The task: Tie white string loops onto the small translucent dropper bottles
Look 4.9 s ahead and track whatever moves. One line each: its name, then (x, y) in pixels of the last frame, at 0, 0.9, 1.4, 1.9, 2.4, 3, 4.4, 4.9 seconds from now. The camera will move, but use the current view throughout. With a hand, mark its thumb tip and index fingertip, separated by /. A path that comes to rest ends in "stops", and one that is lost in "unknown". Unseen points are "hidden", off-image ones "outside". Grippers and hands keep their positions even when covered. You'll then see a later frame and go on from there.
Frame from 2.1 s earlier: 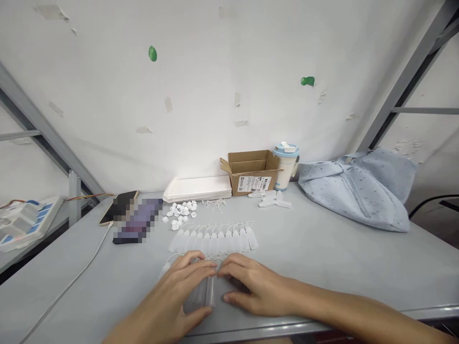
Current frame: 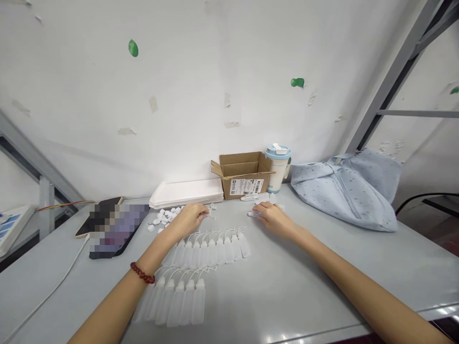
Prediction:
translucent dropper bottle: (255, 214) (254, 217) (241, 223) (240, 232) (236, 234) (238, 235) (231, 248) (211, 308)
white string loop: (209, 209) (202, 204) (216, 203) (220, 214) (230, 222) (233, 209) (234, 221) (218, 270)
left hand: (204, 213)/(210, 217) (202, 201)/(200, 202) (220, 215)/(221, 216) (228, 222)/(231, 228) (233, 221)/(240, 226) (234, 225)/(238, 229) (228, 258)/(235, 237) (198, 327)/(215, 298)
right hand: (261, 216)/(253, 212) (259, 219)/(252, 217) (243, 228)/(238, 217) (239, 238)/(233, 224) (240, 240)/(230, 225) (237, 239)/(237, 228) (232, 245)/(231, 244) (224, 308)/(222, 310)

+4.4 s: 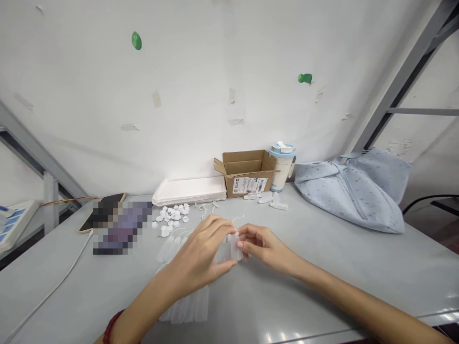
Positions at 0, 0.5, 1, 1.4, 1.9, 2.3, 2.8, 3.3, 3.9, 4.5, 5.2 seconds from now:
translucent dropper bottle: (235, 247) (213, 311) (212, 304) (214, 300) stops
translucent dropper bottle: (279, 205) (279, 205) (279, 205) (279, 205) (275, 205) (275, 204) (265, 205) (261, 208) (236, 235) (237, 236) (238, 241)
white string loop: (237, 220) (221, 268) stops
white string loop: hidden hidden hidden hidden hidden (202, 205) (199, 204) (199, 202) (224, 227) stops
left hand: (231, 256)/(239, 236) (201, 325)/(218, 296) (204, 315)/(219, 288) (214, 309)/(216, 289) (197, 207)/(205, 210) (188, 210)/(201, 201) (189, 214)/(201, 201) (193, 208)/(201, 199) (231, 232)/(232, 229) (230, 230)/(233, 230) (233, 234)/(238, 236)
right hand: (236, 244)/(234, 243) (227, 306)/(225, 308) (228, 304)/(227, 302) (229, 305)/(225, 303) (271, 204)/(266, 201) (281, 208)/(274, 199) (274, 210)/(267, 203) (264, 213)/(259, 206) (239, 241)/(232, 231) (239, 242)/(233, 231) (237, 247)/(231, 234)

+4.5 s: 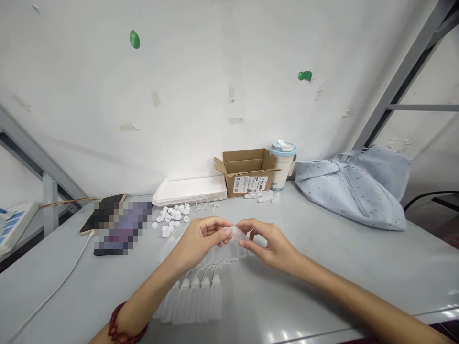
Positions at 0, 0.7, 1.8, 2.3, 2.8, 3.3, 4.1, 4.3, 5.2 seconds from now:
translucent dropper bottle: (239, 235) (240, 240) (242, 240) (238, 259) (231, 300) (228, 295) (228, 300) stops
white string loop: (229, 228) (228, 229) (241, 211) (239, 226) hidden hidden hidden hidden (230, 264)
left hand: (232, 230)/(235, 229) (235, 233)/(240, 235) (239, 246)/(244, 229) (233, 268)/(245, 252) (227, 339)/(234, 307) (223, 319)/(227, 295) (238, 277)/(250, 285) (240, 286)/(250, 292) (219, 240)/(233, 246)
right hand: (241, 241)/(235, 230) (239, 246)/(233, 233) (242, 231)/(233, 230) (237, 253)/(232, 250) (244, 309)/(245, 309) (241, 300)/(239, 300) (240, 280)/(249, 281) (241, 284)/(248, 286) (239, 257)/(245, 261)

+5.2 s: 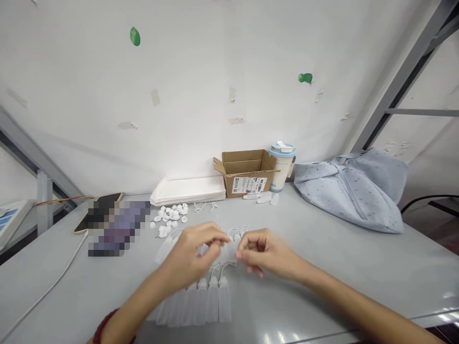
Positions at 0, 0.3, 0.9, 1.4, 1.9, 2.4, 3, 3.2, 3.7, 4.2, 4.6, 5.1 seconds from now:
translucent dropper bottle: (275, 199) (274, 200) (274, 202) (281, 203) (233, 240) (236, 243) (239, 244) (240, 246) (240, 246) (238, 256) (242, 295) (237, 297)
white string loop: hidden hidden (198, 205) (198, 210) (222, 229) (229, 228) (231, 219) (231, 217) (235, 216) (236, 228) hidden hidden
left hand: (218, 241)/(231, 247) (186, 212)/(195, 211) (188, 216)/(201, 213) (197, 211)/(201, 212) (220, 230)/(225, 230) (222, 240)/(235, 240) (223, 240)/(237, 238) (224, 243)/(239, 240) (228, 246)/(241, 239) (237, 269)/(244, 246) (242, 331)/(247, 293) (236, 327)/(236, 297)
right hand: (237, 259)/(243, 262) (271, 204)/(261, 201) (279, 207)/(267, 197) (284, 206)/(276, 204) (237, 246)/(236, 232) (235, 253)/(233, 234) (237, 246)/(236, 232) (239, 244)/(237, 231) (240, 242)/(242, 234) (239, 248)/(243, 243) (247, 292)/(252, 285) (247, 307)/(252, 302)

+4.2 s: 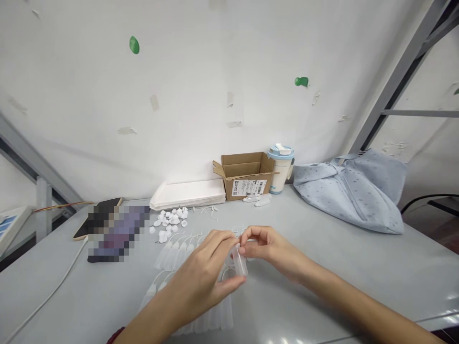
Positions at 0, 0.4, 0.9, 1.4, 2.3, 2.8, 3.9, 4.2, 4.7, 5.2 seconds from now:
translucent dropper bottle: (239, 261) (244, 301) (238, 303) (237, 302) (237, 298) stops
translucent dropper bottle: (263, 202) (263, 202) (263, 202) (263, 202) (263, 202) (262, 206) (238, 231) (240, 230) (238, 228) (242, 236)
white string loop: (236, 232) hidden hidden hidden (237, 269) stops
white string loop: hidden hidden hidden hidden (213, 209) (212, 207) (217, 218) (217, 218) (219, 218) (227, 221)
left hand: (238, 274)/(245, 251) (244, 338)/(249, 299) (238, 334)/(237, 303) (236, 337)/(235, 302) (206, 215)/(213, 217) (205, 211)/(216, 208) (226, 228)/(227, 232) (225, 229)/(227, 233) (228, 229)/(229, 230) (234, 236)/(234, 236)
right hand: (240, 252)/(244, 247) (249, 298)/(253, 290) (249, 313)/(254, 308) (247, 310)/(250, 302) (272, 206)/(262, 201) (267, 211)/(261, 206) (242, 237)/(240, 228) (242, 240)/(239, 231) (242, 240)/(239, 232) (241, 248)/(236, 238)

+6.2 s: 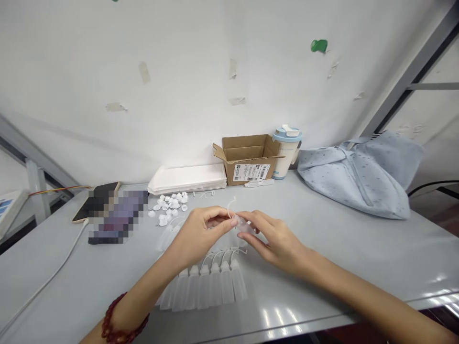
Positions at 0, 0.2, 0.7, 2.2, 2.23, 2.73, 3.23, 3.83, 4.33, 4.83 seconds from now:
translucent dropper bottle: (244, 226) (243, 221) (245, 218) hidden hidden (250, 274) stops
translucent dropper bottle: hidden hidden hidden hidden hidden (253, 185) (253, 185) (251, 185) (235, 200) (234, 212)
white string loop: (231, 204) (230, 202) hidden hidden hidden hidden (247, 251) stops
white string loop: hidden hidden hidden hidden hidden hidden (214, 191) (219, 187) (213, 199) (223, 205)
left hand: (239, 219)/(243, 222) (239, 217)/(241, 222) (248, 236)/(255, 214) unknown
right hand: (243, 234)/(236, 216) (242, 230)/(236, 217) (242, 218)/(246, 213) unknown

